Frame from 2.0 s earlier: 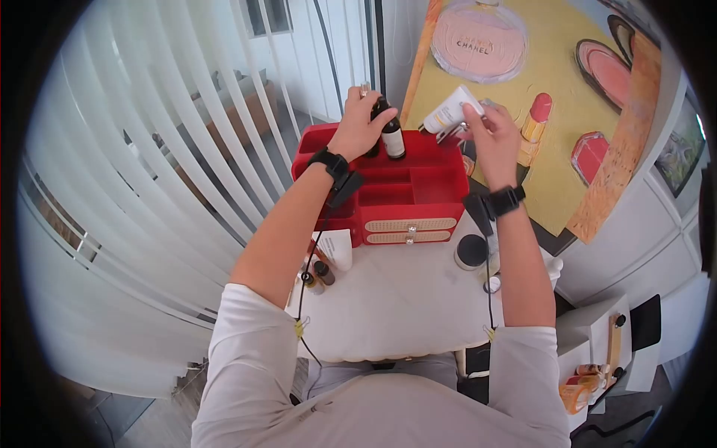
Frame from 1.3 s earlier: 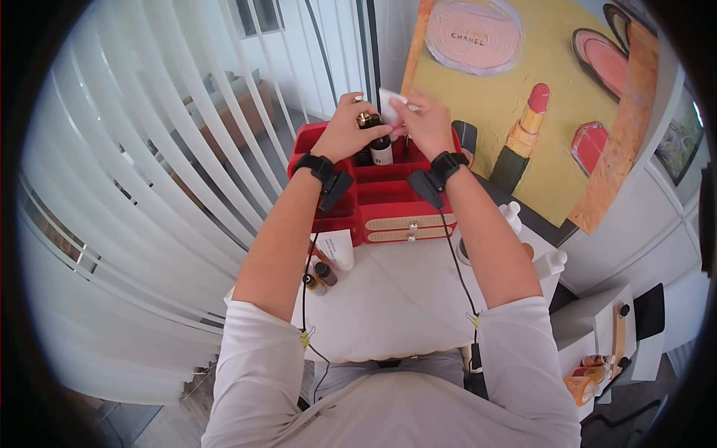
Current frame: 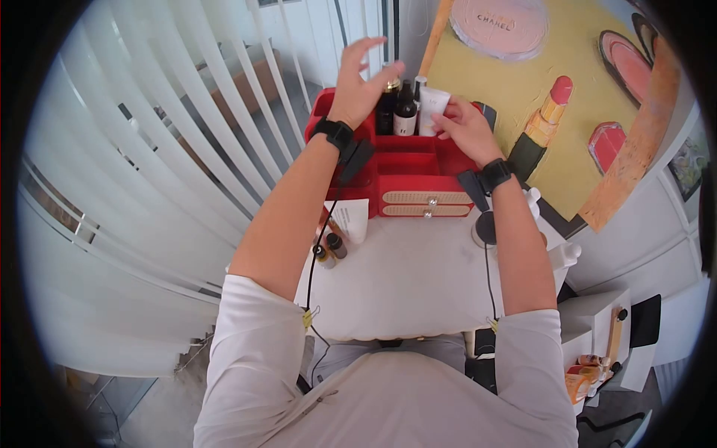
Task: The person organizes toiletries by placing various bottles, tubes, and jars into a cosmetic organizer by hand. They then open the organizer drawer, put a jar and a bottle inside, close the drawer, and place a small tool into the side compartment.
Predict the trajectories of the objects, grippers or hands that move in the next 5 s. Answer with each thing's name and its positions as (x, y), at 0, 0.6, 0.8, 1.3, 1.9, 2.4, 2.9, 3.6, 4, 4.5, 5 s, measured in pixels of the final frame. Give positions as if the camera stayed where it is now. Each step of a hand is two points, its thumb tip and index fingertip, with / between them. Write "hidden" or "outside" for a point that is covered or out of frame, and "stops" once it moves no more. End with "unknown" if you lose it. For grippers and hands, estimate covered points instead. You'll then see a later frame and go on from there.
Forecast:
large white tube: (351, 220) (353, 224) (426, 181) (446, 92) stops
white-capped pump bottle: hidden (310, 239) (310, 239) (310, 239) (307, 235) (348, 177) (390, 103) (389, 127) stops
small yellowish bottle with black cap: (324, 256) (324, 256) (324, 256) (324, 256) (320, 253) (367, 206) (410, 119) (409, 135) stops
small dark brown bottle: (336, 245) (336, 245) (336, 245) (336, 245) (337, 244) (428, 170) (432, 133) (426, 135) stops
coral bottle: hidden (320, 216) (320, 216) (320, 216) (320, 216) (320, 216) (320, 216) (320, 216) (317, 215) (370, 165) (386, 146)
small pink bottle with white cap: hidden hidden (329, 232) (329, 232) (329, 232) (329, 232) (329, 232) (329, 232) (326, 236) (392, 191) (407, 163)
small yellow bottle with white cap: hidden hidden (339, 219) (339, 219) (339, 219) (339, 219) (339, 219) (339, 219) (339, 222) (434, 181) (426, 156)
left hand: (401, 68)/(384, 42) (311, 256)/(306, 238) (319, 273)/(312, 252) (320, 273)/(302, 242) (328, 268)/(322, 243) (383, 227)/(368, 193) (422, 132)/(401, 113) (341, 174)/(339, 146) (333, 247)/(331, 234) (407, 201)/(397, 183) (415, 172)/(402, 161)
right hand: (433, 114)/(434, 104) (361, 229)/(373, 222) (435, 190)/(435, 172) (447, 98)/(454, 95) (350, 258)/(336, 232) (436, 178)/(445, 149) (432, 138)/(438, 113) (415, 172)/(421, 149) (339, 232)/(334, 214) (434, 183)/(439, 168) (424, 164)/(430, 145)

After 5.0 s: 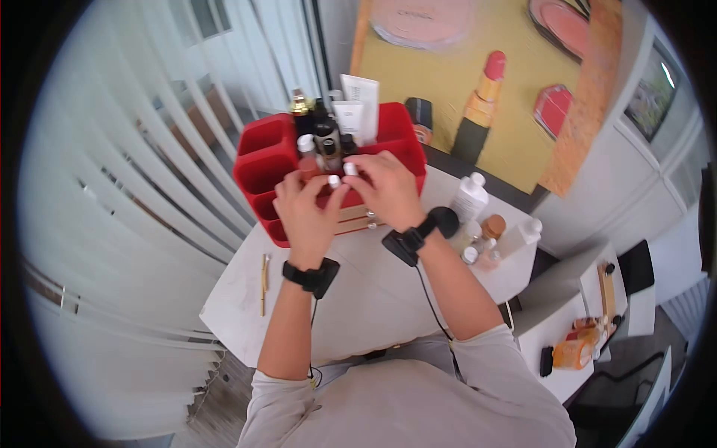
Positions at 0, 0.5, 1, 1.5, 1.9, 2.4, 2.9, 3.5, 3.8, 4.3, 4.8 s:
round jar with black lid: (444, 222) (444, 222) (444, 222) (432, 232) (379, 252) (379, 252) (353, 264) (334, 268) (323, 269) stops
large white lotion bottle: (469, 198) (469, 198) (469, 198) (469, 198) (469, 198) (463, 198) (404, 130) (371, 250) (347, 251) stops
tall pale beige bottle: (466, 235) (466, 235) (466, 235) (466, 235) (466, 235) (466, 235) (466, 235) (466, 235) (466, 235) (455, 233) (408, 124)
left hand: (344, 189)/(329, 181) (339, 193)/(328, 181) (334, 201)/(320, 204) (299, 234)/(302, 244) (330, 251)/(325, 247) (380, 282)/(390, 255) (360, 286)/(358, 259) (341, 288)/(340, 245) (343, 277)/(340, 245) (343, 269)/(335, 241) (343, 268)/(337, 241)
right hand: (350, 180)/(352, 159) (370, 228)/(365, 201) (373, 263)/(366, 251) (410, 265)/(419, 230) (447, 210)/(455, 182) (467, 198)/(470, 168) (414, 123)/(421, 79) (372, 262)/(366, 230) (358, 265)/(351, 225) (461, 235)/(458, 221) (425, 116)/(435, 119)

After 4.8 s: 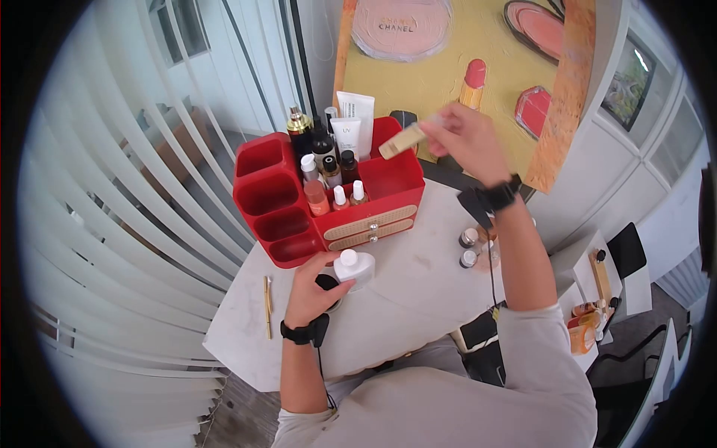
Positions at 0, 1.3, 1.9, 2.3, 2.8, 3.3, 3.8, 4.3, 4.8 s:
tall pale beige bottle: (408, 138) (381, 131) stops
pink foundation bottle: (486, 259) (485, 261) (392, 137) (386, 141) (386, 136) (395, 134) (396, 140) stops
right hand: (424, 128)/(432, 131) (489, 257)/(493, 257) (397, 124)/(405, 121) (386, 134)/(394, 129) (384, 124)/(394, 114) (390, 116)/(400, 111) (435, 164)/(452, 159) (485, 256)/(486, 247) (476, 237)/(475, 226)

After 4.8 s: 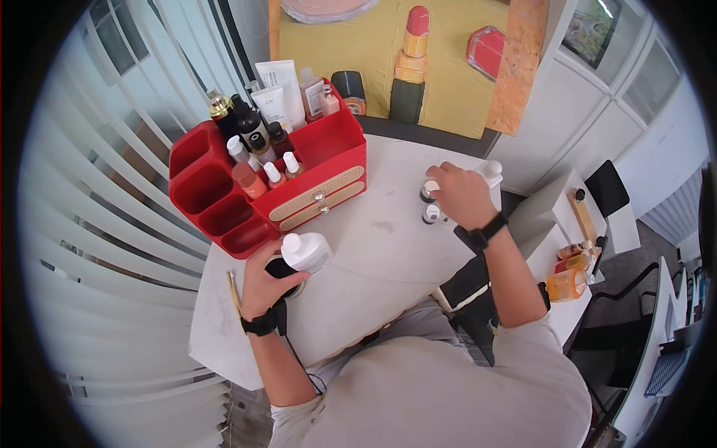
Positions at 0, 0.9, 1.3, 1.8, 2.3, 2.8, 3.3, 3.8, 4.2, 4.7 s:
large white lotion bottle: (305, 252) (305, 253) (306, 252) (307, 252) (306, 251) (307, 251) (309, 251) (337, 251) (345, 251) (343, 252)
small jar with white lid: (431, 214) (309, 107) (311, 116) stops
amber jar: (448, 181) (448, 181) (448, 181) (448, 181) (443, 174) (329, 128) stops
small dark jar with silver lid: (429, 192) (429, 192) (429, 192) (429, 192) (429, 192) (429, 192) (429, 192) (429, 192) (428, 193) (385, 218)
left hand: (308, 276)/(291, 245) (305, 278)/(284, 242) (308, 276)/(288, 242) (303, 275)/(284, 243) (305, 280)/(289, 243) (302, 276)/(285, 241) (265, 247)/(261, 237) (254, 242)/(260, 237) (265, 261)/(253, 243) (361, 264)/(345, 241)
right hand: (436, 190)/(433, 179) (311, 111)/(308, 100) (319, 115)/(314, 104) (328, 94)/(328, 82) (451, 190)/(452, 174) (334, 132)/(317, 110) (327, 188)/(304, 164) (344, 269)/(338, 236) (428, 200)/(426, 179) (398, 233)/(387, 214)

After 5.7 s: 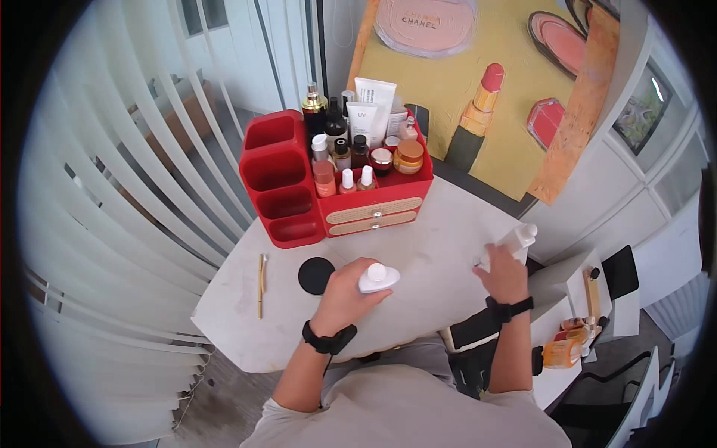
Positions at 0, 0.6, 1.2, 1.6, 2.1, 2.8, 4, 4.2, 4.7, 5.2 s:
round jar with black lid: (316, 276) (316, 276) (316, 276) (316, 276) (318, 278) (339, 267) (405, 219) stops
large white lotion bottle: (379, 279) (377, 280) (378, 278) (435, 172) (399, 152) stops
small clear bottle with white cap: (482, 262) (431, 163) (424, 168) stops
frosted white square bottle: (519, 239) (519, 239) (519, 239) (519, 239) (519, 239) (519, 239) (519, 239) (519, 239) (514, 231) (365, 247)
red drawer with woven front: (373, 223) (373, 223) (373, 223) (373, 223) (373, 223) (380, 235) (383, 250) stops
left hand: (389, 292)/(379, 269) (388, 293)/(378, 271) (391, 291)/(377, 252) (396, 283)/(332, 206) (328, 301)/(293, 249) (357, 283)/(323, 234) (413, 255)/(395, 240) (415, 262)/(399, 239) (352, 298)/(348, 288) (396, 325)/(397, 301)
right hand: (480, 266)/(490, 244) (420, 168)/(432, 160) (422, 269)/(411, 246) (423, 192)/(452, 156) (399, 176)/(415, 146) (386, 271)/(383, 259) (389, 297)/(387, 283) (396, 298)/(393, 284) (492, 235)/(519, 216) (385, 260)/(370, 226)

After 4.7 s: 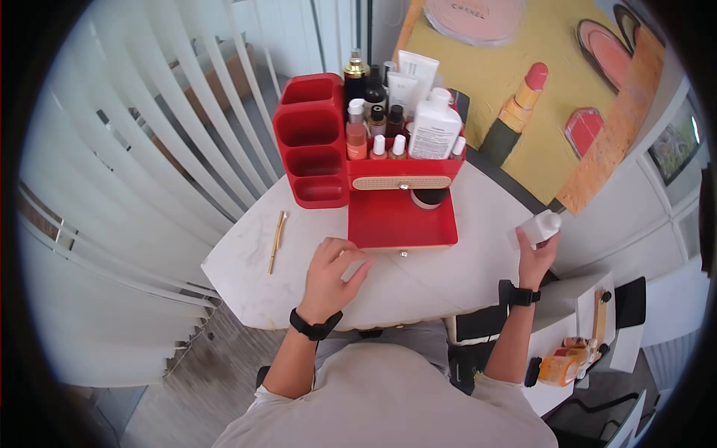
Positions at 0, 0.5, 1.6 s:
frosted white square bottle: (537, 230) (388, 215) hidden
left hand: (365, 266)/(362, 254) (403, 302)/(409, 277) (284, 236)/(270, 237)
right hand: (515, 230)/(544, 217) (405, 234)/(395, 197) (463, 198)/(461, 191)

